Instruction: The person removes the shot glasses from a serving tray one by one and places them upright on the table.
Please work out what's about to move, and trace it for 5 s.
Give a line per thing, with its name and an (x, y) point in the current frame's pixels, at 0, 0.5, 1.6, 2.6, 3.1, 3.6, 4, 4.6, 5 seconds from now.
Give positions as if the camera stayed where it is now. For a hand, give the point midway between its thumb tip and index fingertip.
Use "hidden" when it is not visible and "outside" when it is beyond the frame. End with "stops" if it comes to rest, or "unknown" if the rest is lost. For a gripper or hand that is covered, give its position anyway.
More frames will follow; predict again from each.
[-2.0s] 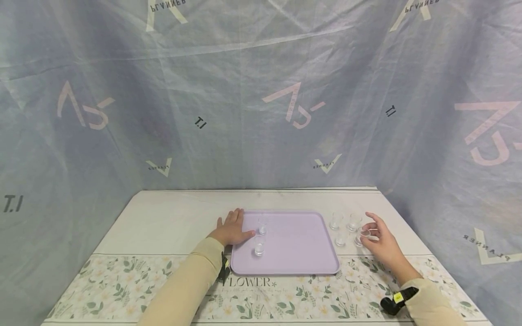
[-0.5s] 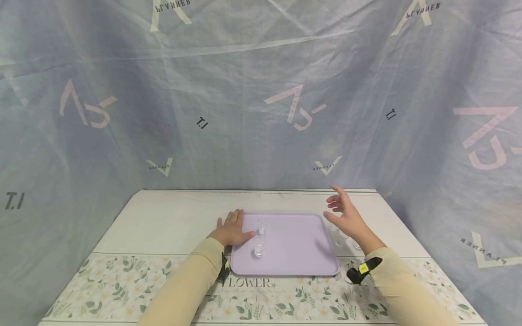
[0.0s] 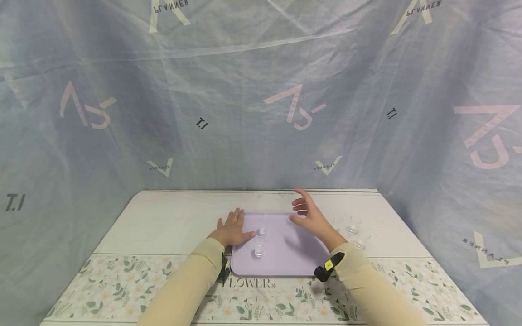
clear shot glass: (262, 229) (262, 229) (264, 228) (288, 231) (307, 236) (329, 241) (346, 243) (347, 249) (345, 253)
right hand: (293, 203) (271, 213) (266, 213) (290, 217) (308, 222) (332, 227) (348, 231) (350, 236) (348, 240)

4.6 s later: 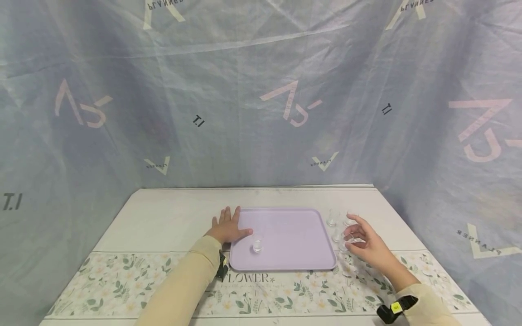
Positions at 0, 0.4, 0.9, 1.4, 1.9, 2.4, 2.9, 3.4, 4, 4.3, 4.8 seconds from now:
clear shot glass: (257, 244) (257, 244) (257, 244) (257, 244) (257, 244) (257, 244) (257, 244) (258, 244) (265, 241) (275, 238) (295, 238)
right hand: (347, 231) (345, 235) (344, 237) (347, 230) (315, 220) (278, 223) (260, 231) (256, 233) (264, 229) (274, 227) (295, 225)

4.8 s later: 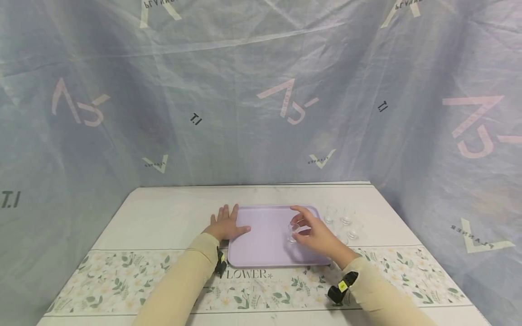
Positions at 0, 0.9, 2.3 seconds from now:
clear shot glass: (293, 235) (324, 228) (367, 235)
right hand: (292, 222) (326, 216) (367, 223)

